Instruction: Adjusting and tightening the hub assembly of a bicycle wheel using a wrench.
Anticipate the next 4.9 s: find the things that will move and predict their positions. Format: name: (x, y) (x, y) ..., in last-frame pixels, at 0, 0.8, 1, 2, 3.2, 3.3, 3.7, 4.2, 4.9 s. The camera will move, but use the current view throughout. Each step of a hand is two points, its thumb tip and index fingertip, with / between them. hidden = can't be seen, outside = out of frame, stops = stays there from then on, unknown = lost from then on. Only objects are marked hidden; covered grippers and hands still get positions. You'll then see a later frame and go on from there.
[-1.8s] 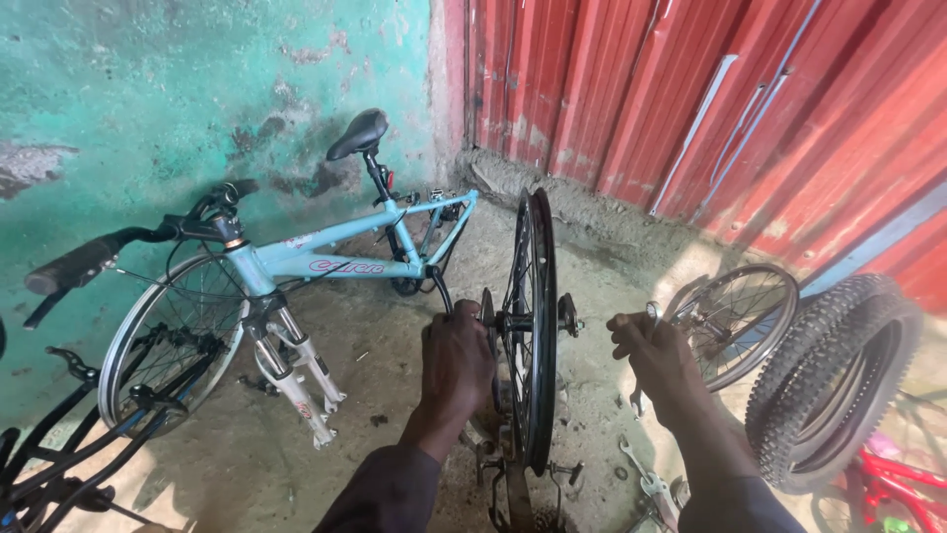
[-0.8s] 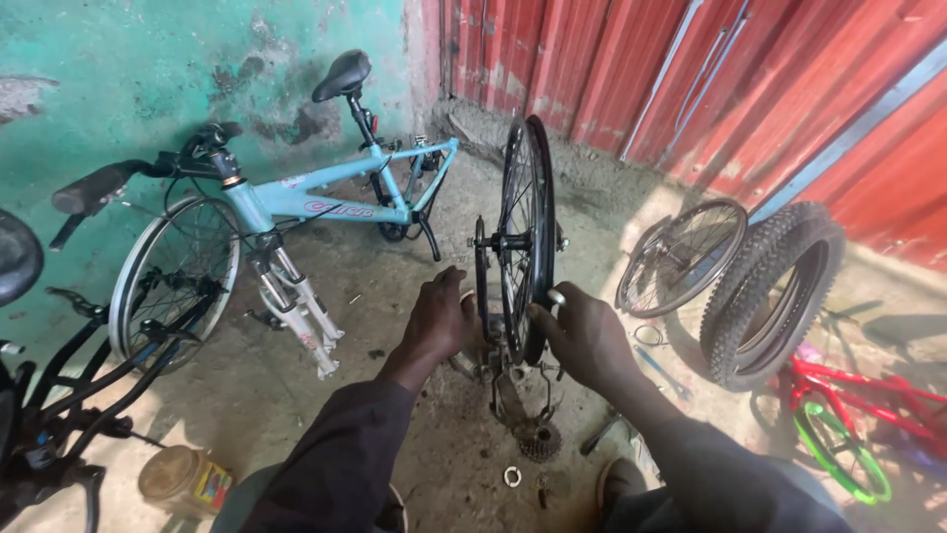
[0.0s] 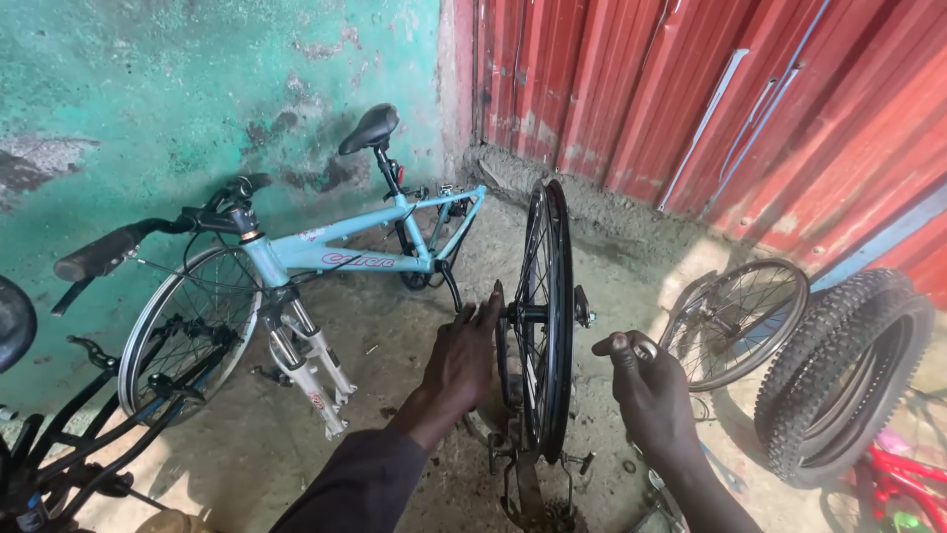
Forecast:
silver combination wrench: (644, 367) (638, 368) (638, 370) (640, 369) (638, 371) (636, 371) (635, 369) (625, 370) (622, 376)
left hand: (472, 356)/(493, 295) (478, 331)/(493, 300) (477, 319)/(482, 295) (477, 321)/(489, 291) (487, 295)/(488, 334) (486, 298)/(487, 331) (492, 303)/(489, 312) (498, 303)/(491, 318) (503, 305)/(491, 321)
right hand: (614, 337)/(595, 355) (610, 337)/(591, 360) (611, 337)/(591, 363) (612, 338)/(593, 360) (609, 340)/(589, 362) (608, 340)/(589, 362) (605, 340)/(590, 363) (601, 347)/(582, 361) (600, 345)/(574, 359)

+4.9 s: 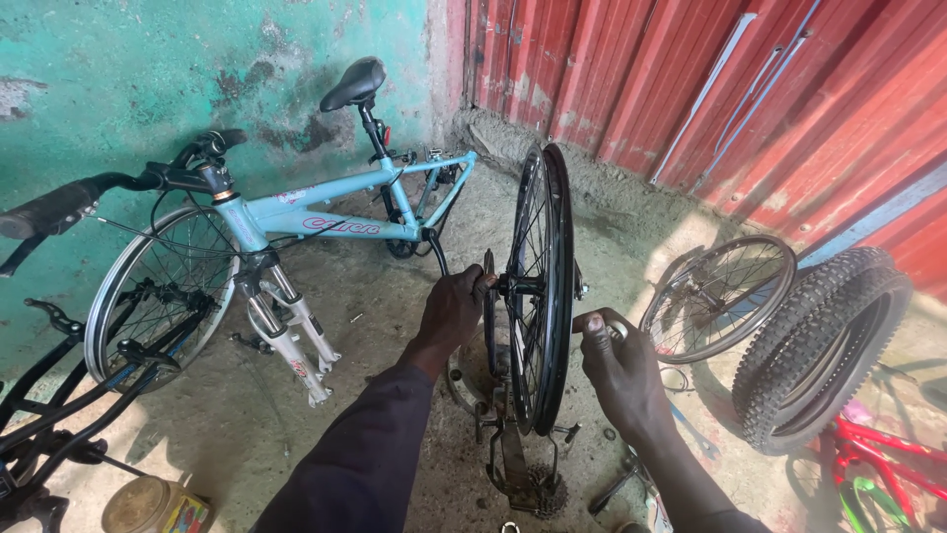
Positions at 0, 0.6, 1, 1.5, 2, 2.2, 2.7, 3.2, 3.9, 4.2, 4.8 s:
silver combination wrench: (617, 346) (628, 327) (596, 301) (599, 290) (594, 290) (596, 280) (603, 258) stops
right hand: (598, 315)/(568, 329) (583, 306)/(598, 313) (568, 308)/(593, 288) (569, 304)/(586, 289) (572, 297)/(583, 270) (570, 302)/(564, 278) (566, 277)/(574, 288) (571, 272)/(575, 287) (571, 272)/(574, 289) stops

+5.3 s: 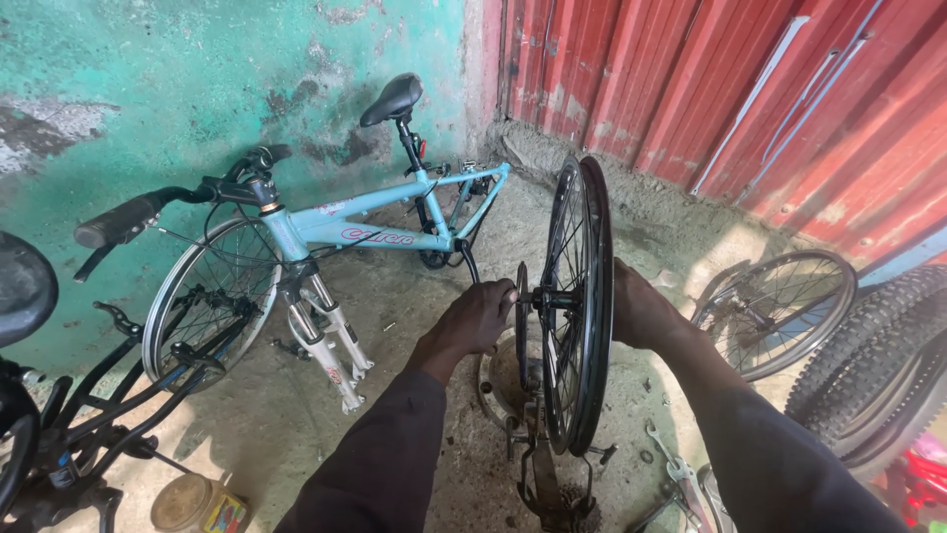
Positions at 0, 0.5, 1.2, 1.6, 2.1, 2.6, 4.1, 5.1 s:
silver combination wrench: (672, 316) (753, 414) (701, 369) (683, 353) (682, 346) (684, 350) hidden hidden
left hand: (508, 291)/(510, 299) (497, 303)/(496, 291) (469, 275)/(503, 315) (485, 288)/(500, 323) (480, 280)/(496, 310) (491, 289)/(500, 296) (511, 304)/(515, 292) (493, 300)/(492, 292)
right hand: (604, 304)/(600, 303) (732, 325)/(682, 363) (675, 310)/(662, 306) (705, 275)/(680, 277) (703, 268)/(677, 271) (697, 268)/(667, 276) (603, 311)/(622, 297) (597, 313)/(618, 296)

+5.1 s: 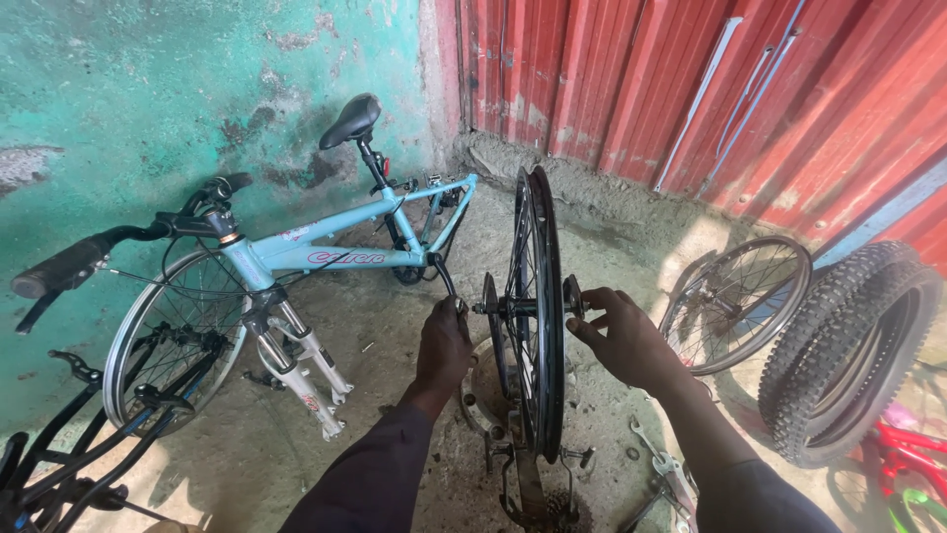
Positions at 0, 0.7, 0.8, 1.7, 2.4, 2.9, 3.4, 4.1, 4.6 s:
left hand: (464, 313)/(463, 305) (471, 319)/(472, 320) (472, 318)/(472, 322) (487, 327)/(468, 299) (468, 321)/(461, 294) (463, 314)/(474, 317) (476, 333)/(471, 322) (485, 327)/(470, 298) (483, 317)/(480, 302)

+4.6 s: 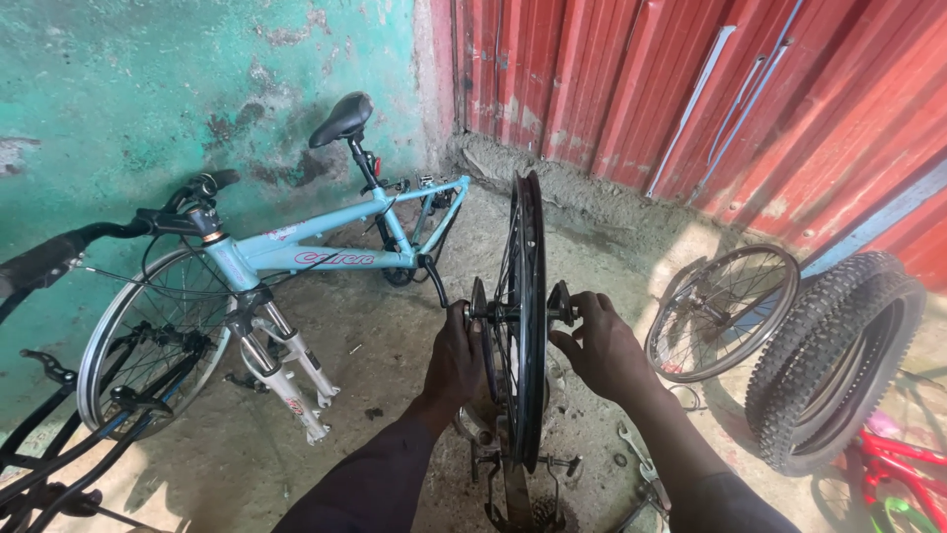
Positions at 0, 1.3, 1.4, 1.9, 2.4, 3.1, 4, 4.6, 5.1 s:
silver combination wrench: hidden (452, 384) (449, 384) (449, 387) (454, 387) (455, 388) (472, 390) (470, 389) (450, 336)
left hand: (471, 321)/(469, 305) (486, 333)/(468, 335) (485, 329)/(465, 325) (478, 305)/(469, 315) (487, 314)/(474, 312) (480, 330)/(470, 314) (468, 320)/(463, 306) (470, 320)/(471, 305) (454, 312)/(471, 317)
right hand: (551, 334)/(574, 306) (567, 341)/(579, 332) (564, 334)/(573, 322) (584, 301)/(576, 298) (585, 263)/(554, 290) (581, 263)/(556, 285) (575, 265)/(555, 288) (551, 283)/(544, 291) (544, 304)/(547, 287)

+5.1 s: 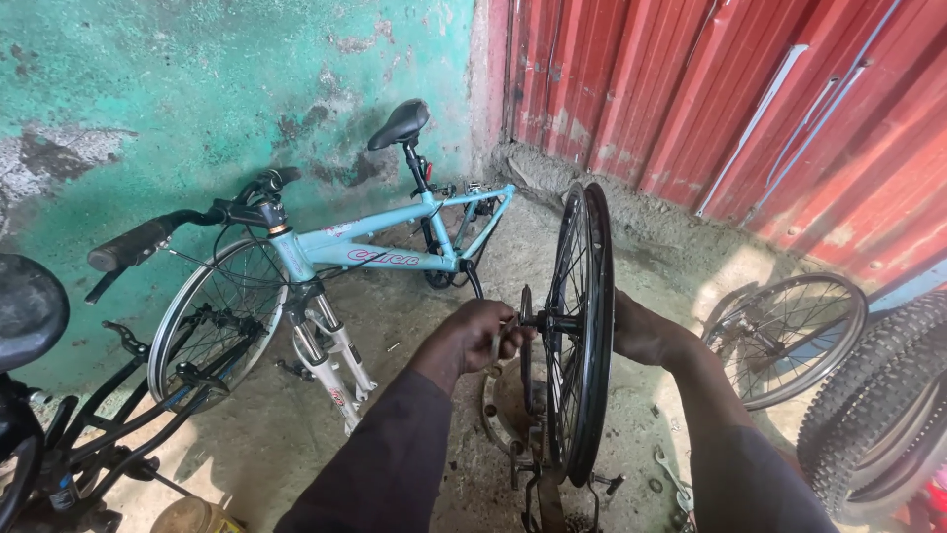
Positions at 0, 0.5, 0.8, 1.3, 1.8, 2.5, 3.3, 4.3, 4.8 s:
silver combination wrench: (496, 341) (522, 265) (521, 267) (519, 263) (514, 316) (501, 383) stops
left hand: (502, 317)/(518, 323) (528, 311)/(523, 300) (538, 328)/(524, 304) (531, 329)/(519, 299) (530, 330)/(517, 308) (531, 321)/(519, 328) (530, 318)/(514, 326) stops
right hand: (596, 316)/(597, 300) (579, 306)/(586, 283) (564, 297)/(576, 292) (569, 295)/(579, 309) (569, 294)/(579, 309) (576, 298)/(586, 322) (582, 295)/(588, 319) (572, 286)/(587, 313) (679, 338)/(659, 335)

